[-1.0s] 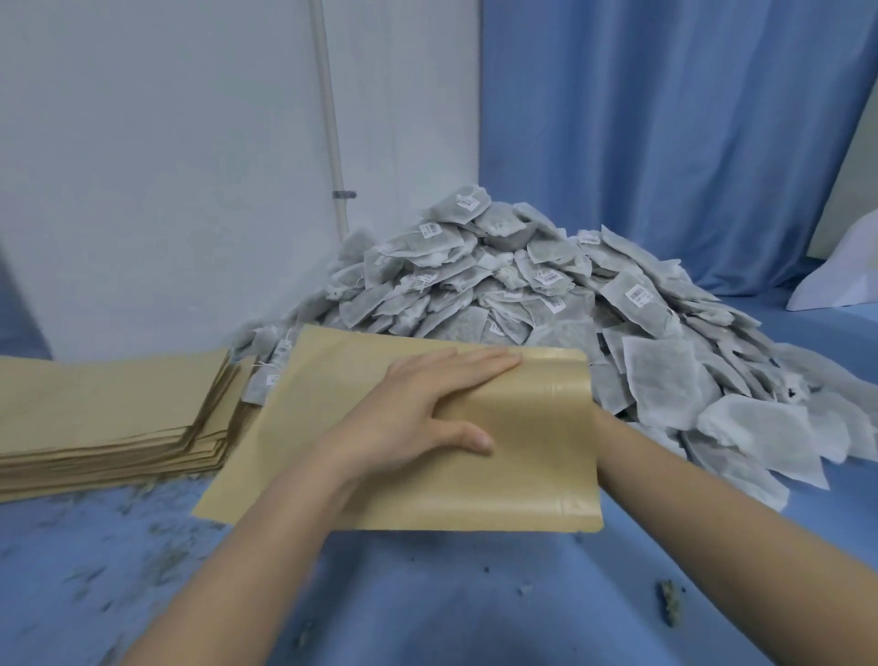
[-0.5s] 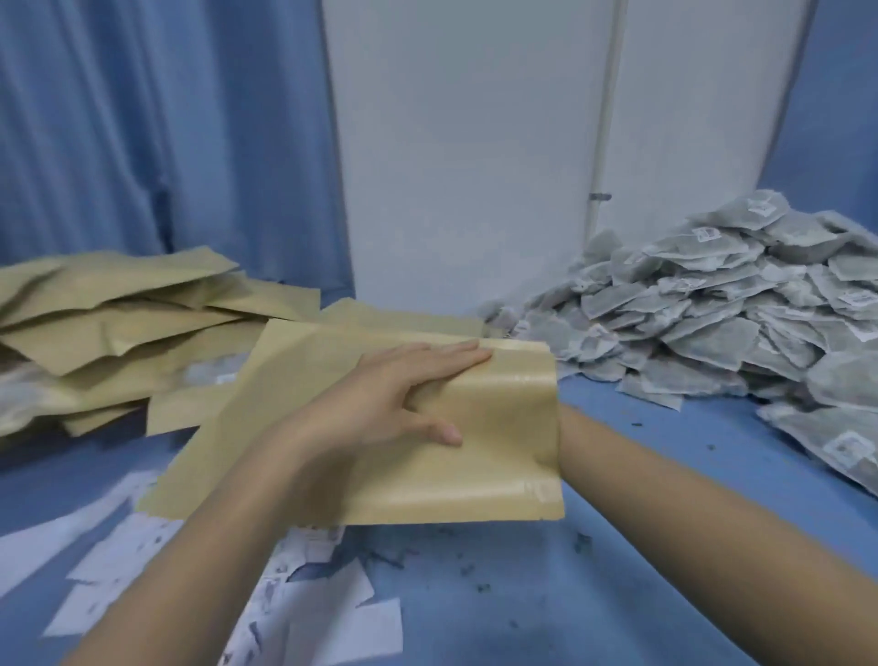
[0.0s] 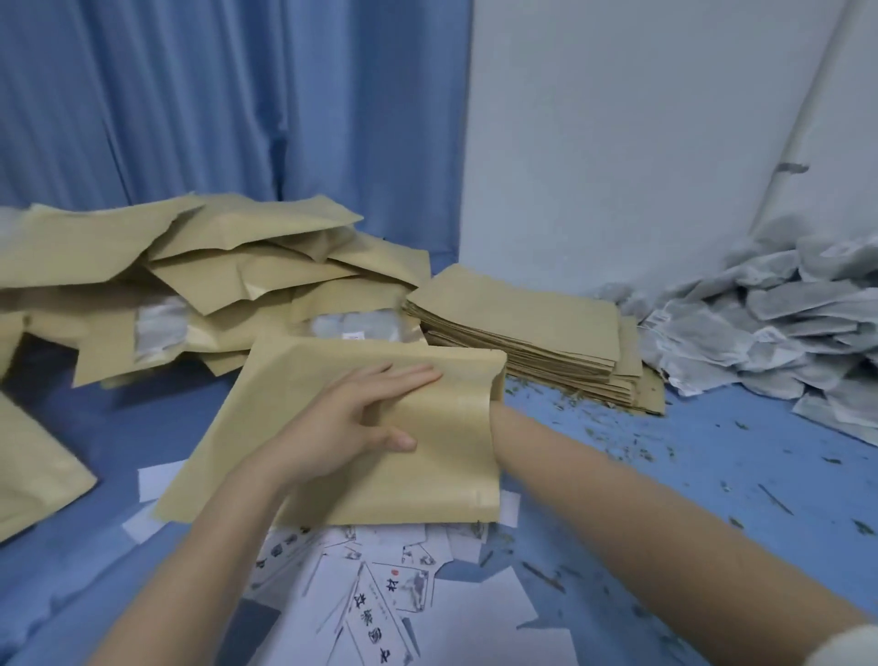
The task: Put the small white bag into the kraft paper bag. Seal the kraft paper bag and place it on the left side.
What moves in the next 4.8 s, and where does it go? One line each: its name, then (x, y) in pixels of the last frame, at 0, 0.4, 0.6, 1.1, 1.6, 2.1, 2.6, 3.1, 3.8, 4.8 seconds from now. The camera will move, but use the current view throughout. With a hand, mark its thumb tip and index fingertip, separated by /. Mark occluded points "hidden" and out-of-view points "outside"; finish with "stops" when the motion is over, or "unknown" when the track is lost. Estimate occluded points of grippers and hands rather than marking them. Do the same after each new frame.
kraft paper pouch with clear window: (350, 433) (322, 428) (323, 430) (329, 426) (427, 429) (608, 287) (725, 354) (795, 404) (813, 416) (850, 450)
small white tagged sachet: hidden hidden hidden hidden hidden hidden (670, 497) (755, 538) (750, 540) (784, 593)
white paper label card: (506, 508) (506, 508) (493, 508) (523, 453) hidden hidden hidden hidden hidden hidden
left hand: (415, 445)/(438, 365) (389, 431)/(415, 366) (387, 432)/(412, 367) (391, 427)/(415, 361) (457, 420)/(491, 341) (644, 354)/(628, 174) (646, 150)/(656, 174) (735, 178)/(722, 195) (726, 174)/(693, 237) (765, 172)/(709, 242)
right hand: (428, 377)/(422, 381) (499, 457)/(485, 456) (478, 512)/(476, 469) (545, 425)/(529, 431) (509, 411)/(523, 419) (555, 265)/(540, 263) outside (866, 225)/outside (753, 195)/(786, 209) (744, 194)/(772, 219)

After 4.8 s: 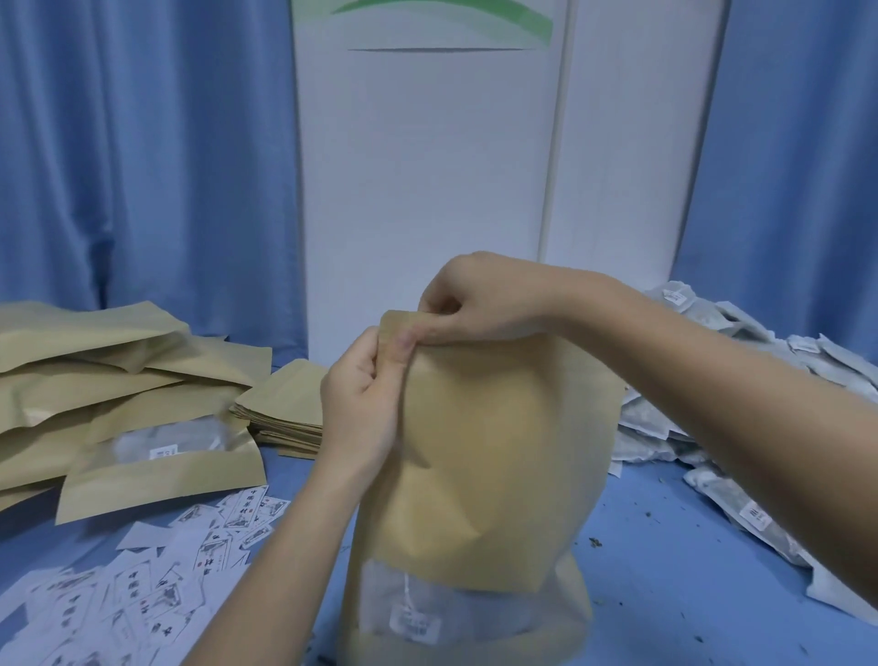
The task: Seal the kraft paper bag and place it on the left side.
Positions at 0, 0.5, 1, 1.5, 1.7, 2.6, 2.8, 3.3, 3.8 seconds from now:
kraft paper pouch with clear window: (480, 492) (471, 464) (451, 478) (440, 451) (455, 451) (444, 436) (435, 412) (273, 449) outside
small white tagged sachet: (442, 608) (438, 564) (421, 582) (415, 553) (420, 548) (414, 522) (427, 473) (251, 460) outside
left hand: (403, 321)/(405, 357) (386, 318)/(380, 368) (345, 320)/(344, 366) (336, 308)/(336, 350) (365, 314)/(361, 358) (386, 432)/(388, 417) (367, 390)/(369, 387) (182, 450)/(204, 446) outside/(5, 381)
right hand: (401, 332)/(428, 344) (437, 350)/(485, 326) (467, 343)/(512, 327) (497, 342)/(553, 314) (428, 351)/(477, 321) (529, 273)/(558, 326) (507, 393)/(487, 385) (341, 428)/(333, 426) outside

